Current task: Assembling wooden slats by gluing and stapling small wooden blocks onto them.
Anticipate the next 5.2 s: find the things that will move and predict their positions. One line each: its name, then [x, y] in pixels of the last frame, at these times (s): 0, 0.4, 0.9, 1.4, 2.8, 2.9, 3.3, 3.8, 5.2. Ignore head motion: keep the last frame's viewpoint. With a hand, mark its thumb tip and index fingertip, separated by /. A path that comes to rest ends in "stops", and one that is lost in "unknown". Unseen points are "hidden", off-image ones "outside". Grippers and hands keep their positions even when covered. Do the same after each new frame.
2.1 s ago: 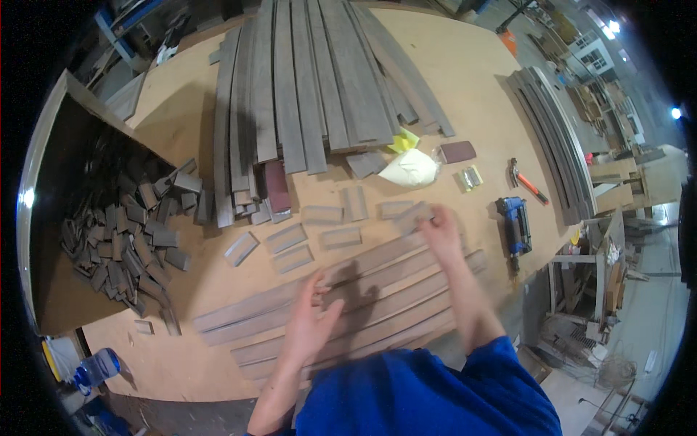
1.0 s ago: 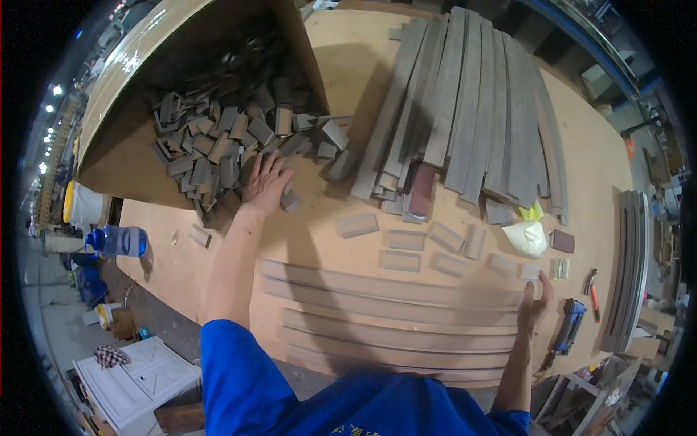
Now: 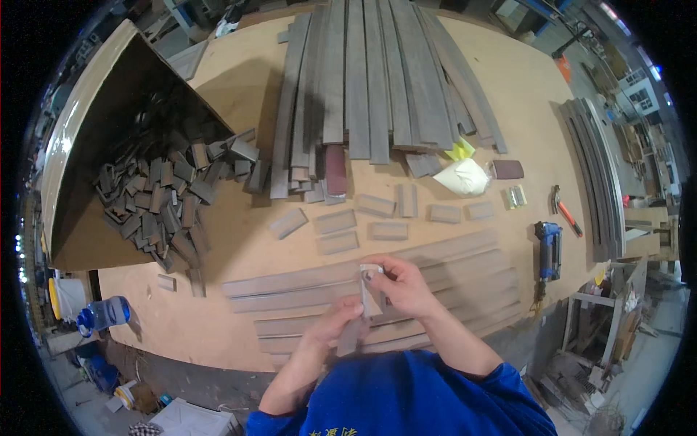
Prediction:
small wooden block: [370, 290] [384, 287] [383, 289] [387, 293] [291, 245] stops
small wooden block: [350, 336] [370, 336] [377, 340] [371, 337] [378, 284] [378, 284] [384, 289] [381, 285] [263, 231]
left hand: [361, 308]/[377, 308] [378, 302]/[377, 306] [381, 306]/[373, 316] [375, 299]/[375, 312] [360, 286]/[364, 280] [367, 284]/[369, 279] [366, 300]/[370, 286] [351, 280]/[362, 281] [216, 211]/[198, 199]
right hand: [365, 282]/[357, 267] [398, 267]/[380, 264] [383, 267]/[377, 266] [407, 288]/[390, 256] [383, 289]/[384, 264] [384, 287]/[382, 265] [399, 284]/[392, 265] [391, 292]/[390, 274] [383, 301]/[383, 270]

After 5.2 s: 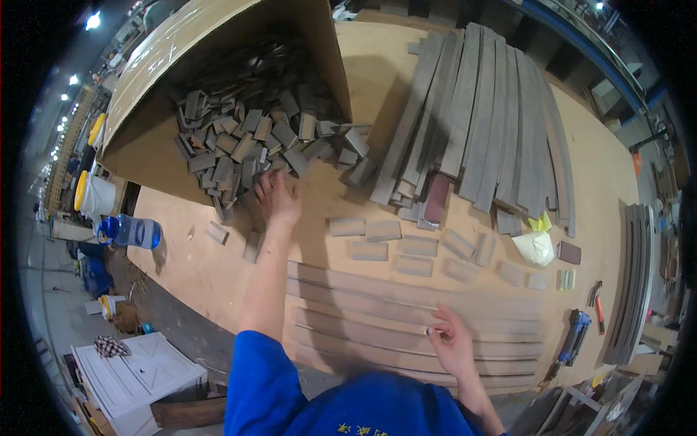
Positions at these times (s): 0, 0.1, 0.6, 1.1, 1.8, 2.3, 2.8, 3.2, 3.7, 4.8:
small wooden block: hidden [277, 170] [423, 310] [438, 318] [496, 285] [487, 281] [490, 268] stops
small wooden block: hidden hidden hidden hidden hidden hidden hidden [273, 201] [284, 213] [439, 326]
left hand: [295, 187]/[281, 168] [282, 185]/[267, 167] [404, 321]/[424, 281] [420, 296]/[424, 292] [400, 310]/[405, 290] [405, 314]/[409, 299] [398, 307]/[403, 296] [295, 226]/[285, 210] [297, 223]/[282, 210] [432, 309]/[429, 312]
right hand: [430, 333]/[440, 305] [428, 334]/[438, 307] [427, 315]/[425, 294] [438, 323]/[441, 308] [501, 290]/[506, 281] [504, 276]/[507, 270] [493, 276]/[497, 259] [497, 307]/[499, 296] [463, 315]/[466, 303] [434, 333]/[436, 330]

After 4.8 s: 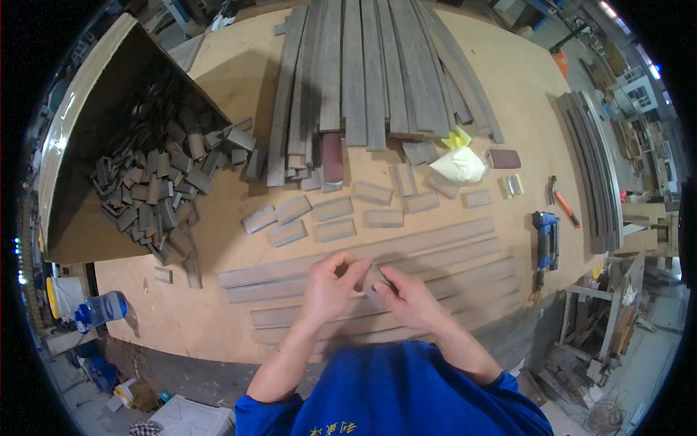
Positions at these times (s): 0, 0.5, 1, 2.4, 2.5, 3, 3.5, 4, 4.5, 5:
small wooden block: [372, 279] [428, 220] [449, 213] stops
small wooden block: hidden hidden hidden [368, 277] [368, 280] [376, 274] [393, 258] [500, 212] [497, 201] [497, 192]
left hand: [364, 265]/[363, 269] [332, 273]/[332, 256] [282, 270]/[281, 259] [348, 269]/[353, 268] [351, 271]/[353, 275] [350, 272]/[356, 265] [346, 271]/[349, 259] [356, 287]/[357, 279] [391, 298]/[390, 291] [471, 222]/[471, 209]
right hand: [374, 287]/[378, 284] [434, 228]/[433, 216] [462, 213]/[460, 197] [377, 283]/[370, 275] [377, 288]/[370, 278] [382, 281]/[376, 268] [402, 267]/[398, 253] [509, 215]/[509, 205] [493, 209]/[498, 196] [490, 214]/[490, 199]

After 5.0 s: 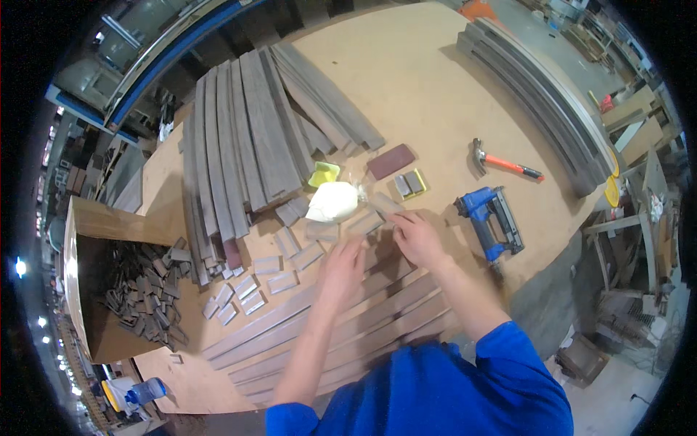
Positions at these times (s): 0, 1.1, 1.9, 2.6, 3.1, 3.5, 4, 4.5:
white plastic glue bag: [332, 202] [332, 200] [417, 267] [415, 298] [410, 309] [411, 309] stops
left hand: [362, 254]/[360, 239] [350, 228]/[351, 213] [399, 272]/[407, 258] [372, 323]/[369, 314] [374, 337]/[376, 323] [372, 340]/[375, 332] [366, 334]/[361, 325] [376, 325]/[384, 321]
right hand: [396, 230]/[390, 214] [414, 249]/[411, 230] [443, 268]/[410, 225] [437, 280]/[402, 278] [425, 304]/[407, 285] [425, 304]/[405, 286] [433, 299]/[410, 281] [433, 304]/[412, 289]

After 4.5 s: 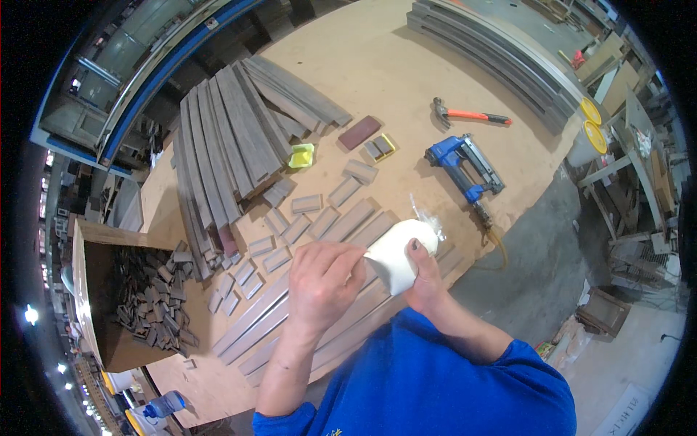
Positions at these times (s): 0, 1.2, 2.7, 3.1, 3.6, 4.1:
white plastic glue bag: [400, 253] [403, 256] [422, 163] [383, 152] [378, 153] [394, 160]
left hand: [357, 262]/[362, 254] [358, 280]/[352, 275] [339, 390]/[345, 395] [303, 390]/[315, 380] unknown
right hand: [415, 240]/[394, 233] [414, 257]/[404, 241] [434, 140]/[419, 143] [374, 137]/[387, 131] [370, 139]/[381, 132] [385, 149]/[400, 142]

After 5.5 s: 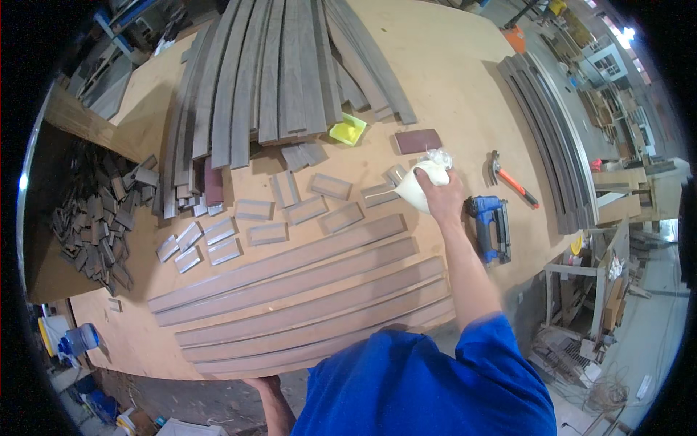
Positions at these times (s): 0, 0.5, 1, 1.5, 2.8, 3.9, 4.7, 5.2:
white plastic glue bag: [421, 183] [363, 170] [362, 172] [380, 187] [367, 193] [356, 180] [313, 162] [317, 182]
right hand: [417, 172]/[430, 168] [363, 152]/[372, 151] [356, 156]/[371, 153] [379, 173]/[388, 168] [364, 180]/[373, 172] [354, 160]/[364, 155] [305, 149]/[317, 147] [309, 172]/[322, 168]

